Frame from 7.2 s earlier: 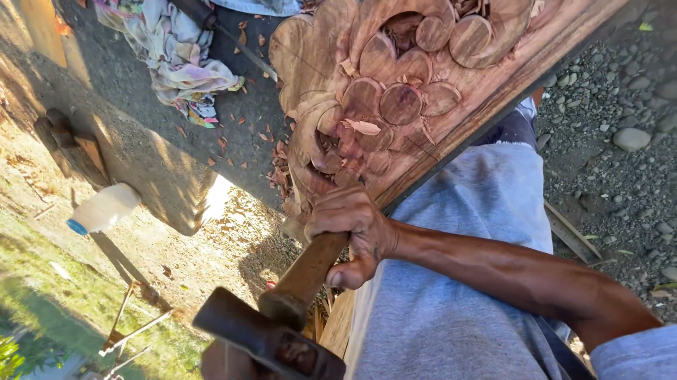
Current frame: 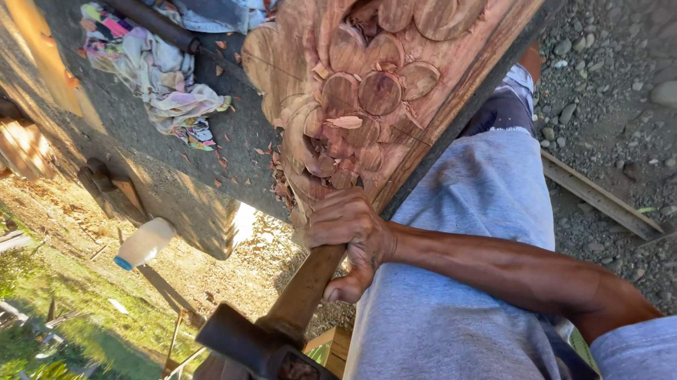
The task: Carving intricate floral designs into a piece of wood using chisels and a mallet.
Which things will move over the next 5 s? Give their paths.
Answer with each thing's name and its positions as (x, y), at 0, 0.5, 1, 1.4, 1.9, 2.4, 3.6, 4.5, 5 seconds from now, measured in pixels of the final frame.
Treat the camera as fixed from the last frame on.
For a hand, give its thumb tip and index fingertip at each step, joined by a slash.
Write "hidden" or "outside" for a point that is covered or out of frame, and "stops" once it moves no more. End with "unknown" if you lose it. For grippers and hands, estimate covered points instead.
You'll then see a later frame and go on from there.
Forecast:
claw hammer with dark handle: hidden (229, 212) (183, 330) stops
gouge with thick light-brown handle: (319, 266) (394, 268) (432, 303) (523, 292) (410, 181) (76, 160) hidden (65, 158) (65, 158)
right hand: (330, 294)/(312, 245) (378, 293)/(378, 213) (441, 330)/(408, 268) (517, 320)/(504, 264) (488, 139)/(496, 84) (168, 90)/(139, 32) outside outside unknown

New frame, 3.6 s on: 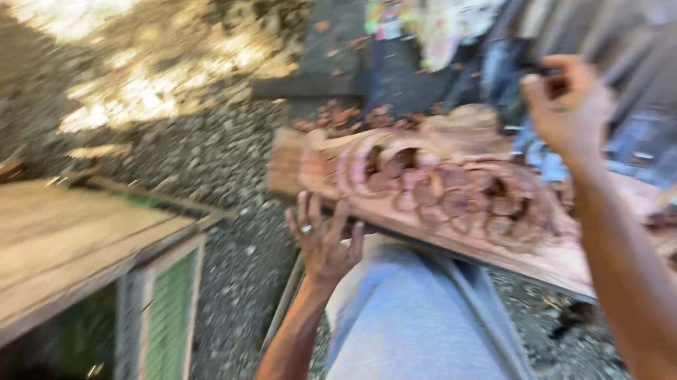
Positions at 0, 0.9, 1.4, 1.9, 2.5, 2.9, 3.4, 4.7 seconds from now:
flat chisel with dark-brown handle: hidden (610, 79) hidden hidden (344, 273) (345, 270) (347, 271) (348, 266)
left hand: (362, 227)/(351, 201) (344, 231)/(340, 205) (361, 219)/(362, 194) (344, 234)/(333, 205) (350, 296)/(354, 287) (358, 294)/(356, 291) (355, 292)/(356, 296) (344, 302)/(358, 279)
right hand: (538, 86)/(552, 71) (570, 94)/(605, 77) unknown

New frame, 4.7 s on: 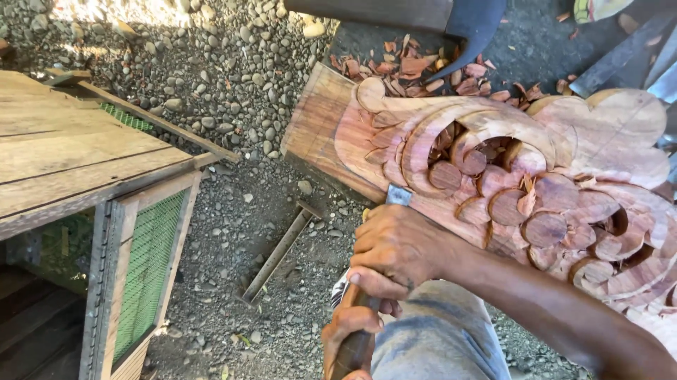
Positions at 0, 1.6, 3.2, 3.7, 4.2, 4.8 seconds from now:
flat chisel with dark-brown handle: (368, 299) (369, 298) (354, 294) (418, 337) (379, 311) (379, 298)
left hand: (355, 368)/(378, 317) outside/(378, 378) (332, 322)/(349, 329) unknown
right hand: (356, 273)/(378, 265) (362, 282)/(382, 274) (344, 280)/(371, 272) (399, 332)/(393, 307) (369, 306)/(395, 290) (368, 278)/(391, 272)

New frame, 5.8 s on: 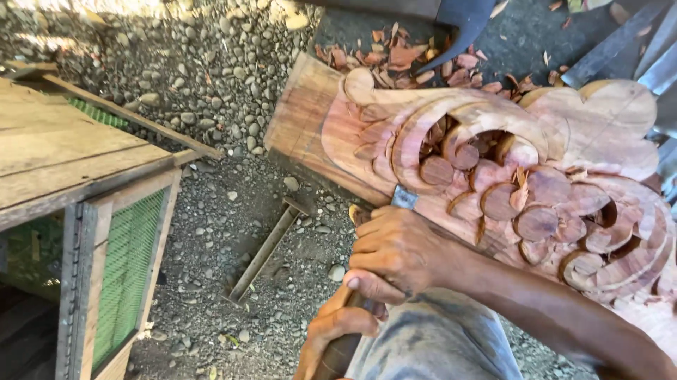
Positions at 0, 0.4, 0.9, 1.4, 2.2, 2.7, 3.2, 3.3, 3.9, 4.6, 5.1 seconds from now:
flat chisel with dark-brown handle: (362, 301) (529, 337) (522, 344) (421, 328) (381, 314) (405, 314) (524, 350) (539, 342) (507, 349) (397, 323) (393, 322)
left hand: (374, 359)/(376, 331) (424, 245)/(392, 200) (452, 250)/(419, 202) (404, 368)/(406, 347) outside/(400, 351) outside/(425, 337) (415, 301)/(401, 254) (432, 264)/(404, 220) (465, 268)/(439, 218) (419, 373)/(424, 359) (409, 357)/(405, 357)
right hand: (356, 289)/(380, 279) (512, 327)/(521, 324) (500, 326)/(510, 325) (406, 325)/(434, 311) (370, 294)/(392, 286) (388, 295)/(407, 283) (518, 343)/(515, 334) (535, 324)/(534, 323) (505, 335)/(509, 339) (391, 315)/(413, 304) (384, 311)/(405, 299)

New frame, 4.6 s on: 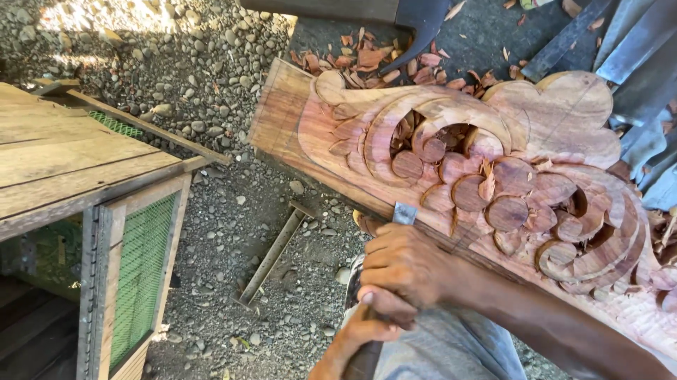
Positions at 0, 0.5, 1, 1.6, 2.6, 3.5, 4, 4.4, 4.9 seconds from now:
flat chisel with dark-brown handle: (376, 308) (369, 306) (368, 286) (368, 281) (375, 296) (392, 337) (243, 340) (246, 341) (248, 319)
left hand: (399, 357)/(403, 343) (385, 338)/(382, 340) (361, 364)/(381, 316) (364, 354)/(383, 308) (369, 364)/(392, 323) (307, 221)/(283, 181) outside/(244, 379) outside outside/(257, 358)
right hand: (367, 300)/(389, 290) (358, 295)/(381, 285) (358, 268)/(380, 263) (359, 265)/(380, 260) (366, 278)/(386, 273) (381, 320)/(402, 320) (240, 318)/(273, 304) (226, 330)/(263, 315) (244, 300)/(274, 287)

